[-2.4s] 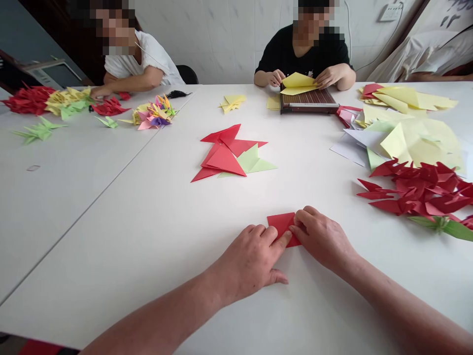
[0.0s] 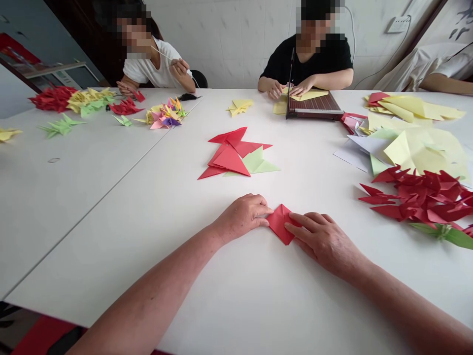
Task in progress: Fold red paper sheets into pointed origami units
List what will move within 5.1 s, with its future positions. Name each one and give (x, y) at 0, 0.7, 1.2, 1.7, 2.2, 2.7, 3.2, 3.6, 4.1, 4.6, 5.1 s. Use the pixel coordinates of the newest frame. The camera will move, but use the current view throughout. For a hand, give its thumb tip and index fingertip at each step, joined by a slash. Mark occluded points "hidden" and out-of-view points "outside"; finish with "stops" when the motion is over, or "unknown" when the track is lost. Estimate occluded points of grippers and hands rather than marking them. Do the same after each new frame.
left hand: (268, 221)/(275, 215) (272, 219)/(279, 223) (279, 215)/(278, 220) (281, 214)/(280, 221) stops
right hand: (298, 236)/(286, 228) (298, 237)/(284, 232) (307, 241)/(288, 238) (310, 242)/(288, 241) (311, 245)/(289, 245) (311, 245)/(287, 243) (307, 247)/(285, 244) (305, 245)/(284, 242) (305, 245)/(284, 241) (305, 244)/(284, 236) (308, 245)/(279, 230)

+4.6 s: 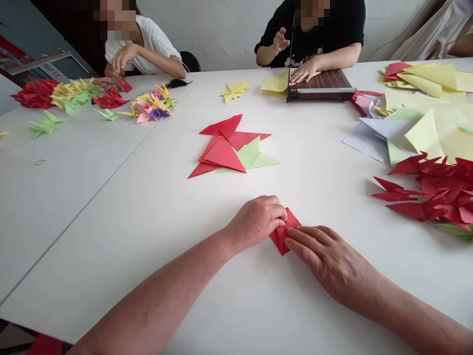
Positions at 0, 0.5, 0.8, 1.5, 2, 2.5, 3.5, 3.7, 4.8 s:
left hand: (281, 219)/(281, 227) (280, 218)/(281, 227) (280, 218)/(281, 226) (279, 218)/(281, 226) (277, 211)/(280, 217) (281, 263)/(286, 238) (273, 272)/(280, 251) (272, 274)/(279, 250) (273, 270)/(288, 254)
right hand: (308, 254)/(283, 244) (311, 253)/(278, 236) (310, 254)/(278, 240) (311, 254)/(278, 243) (312, 256)/(279, 245) (310, 248)/(284, 244) (297, 222)/(295, 230) stops

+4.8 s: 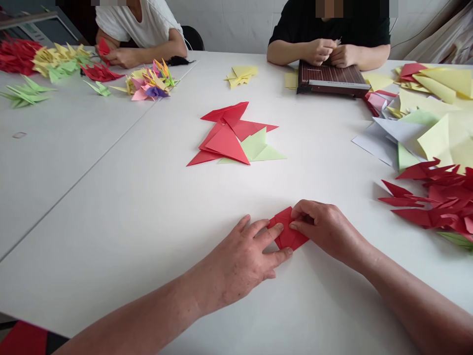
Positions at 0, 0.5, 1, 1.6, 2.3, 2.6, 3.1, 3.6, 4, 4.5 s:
left hand: (274, 269)/(291, 254) (275, 270)/(291, 254) (275, 269)/(293, 252) (274, 271)/(288, 243) (278, 288)/(295, 251) (278, 291)/(294, 252) (278, 290)/(291, 250) (278, 290)/(292, 248) (279, 286)/(284, 266) (283, 262)/(286, 224)
right hand: (299, 222)/(300, 227) (299, 222)/(301, 227) (299, 222)/(302, 227) (299, 221)/(302, 226) (301, 217)/(300, 227) (303, 212)/(302, 219) (306, 243)/(291, 235) (303, 239)/(284, 222) stops

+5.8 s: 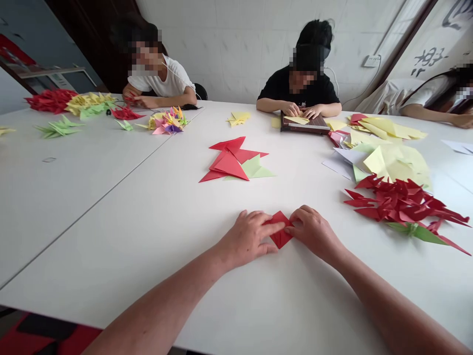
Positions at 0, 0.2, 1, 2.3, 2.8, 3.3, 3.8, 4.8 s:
small red folded origami paper: (279, 230) (280, 231) (285, 238) (290, 246) (290, 248) (291, 247) (291, 248) (288, 254)
left hand: (277, 246)/(284, 225) (273, 219)/(275, 213) (275, 225)/(282, 223) (273, 228)/(274, 240) (272, 232)/(277, 242) (266, 250)/(287, 245) (265, 263)/(289, 242) (276, 235)/(283, 237)
right hand: (291, 225)/(294, 226) (292, 227)/(295, 229) (294, 227)/(293, 232) (303, 231)/(300, 240) (309, 239)/(303, 247) (311, 248)/(297, 245) (312, 249)/(295, 237) (309, 246)/(299, 241)

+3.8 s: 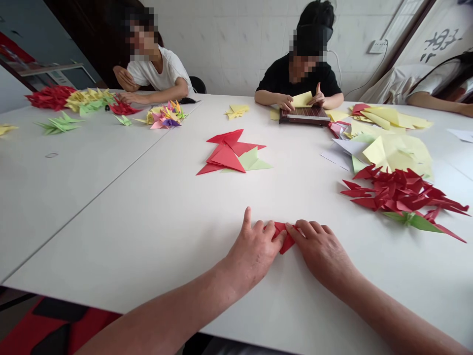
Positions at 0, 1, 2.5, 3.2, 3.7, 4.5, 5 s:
small red folded origami paper: (285, 237) (281, 242) (274, 208) stops
left hand: (259, 251)/(283, 231) (270, 225)/(277, 227) (262, 205)/(270, 206) (265, 210)/(262, 213) (266, 210)/(261, 213) (259, 204)/(263, 214) (256, 200)/(261, 209)
right hand: (305, 238)/(288, 226) (301, 234)/(292, 230) (286, 206)/(276, 207) (286, 207)/(280, 207) (285, 205)/(280, 206) stops

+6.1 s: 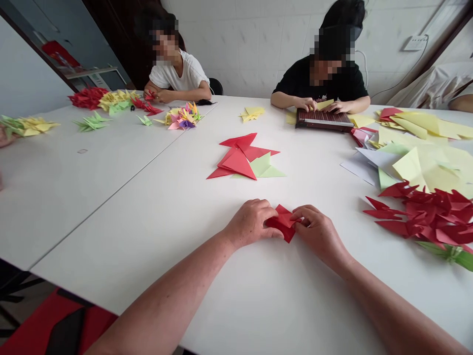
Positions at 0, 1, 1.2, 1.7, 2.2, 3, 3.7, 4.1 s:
small red folded origami paper: (283, 223) (284, 226) (283, 226) (282, 228) (279, 232) (280, 230) stops
left hand: (283, 232)/(277, 222) (271, 216)/(273, 223) (271, 214)/(274, 223) (274, 219)/(273, 225) (276, 219)/(274, 225) (279, 222)/(274, 222) (279, 222)/(278, 212) (278, 222)/(277, 222)
right hand: (298, 224)/(292, 224) (297, 223)/(288, 218) (296, 222)/(291, 225) (295, 219)/(286, 225) (288, 218)/(281, 224) (287, 214)/(275, 212) (292, 218)/(285, 222) (298, 222)/(290, 225)

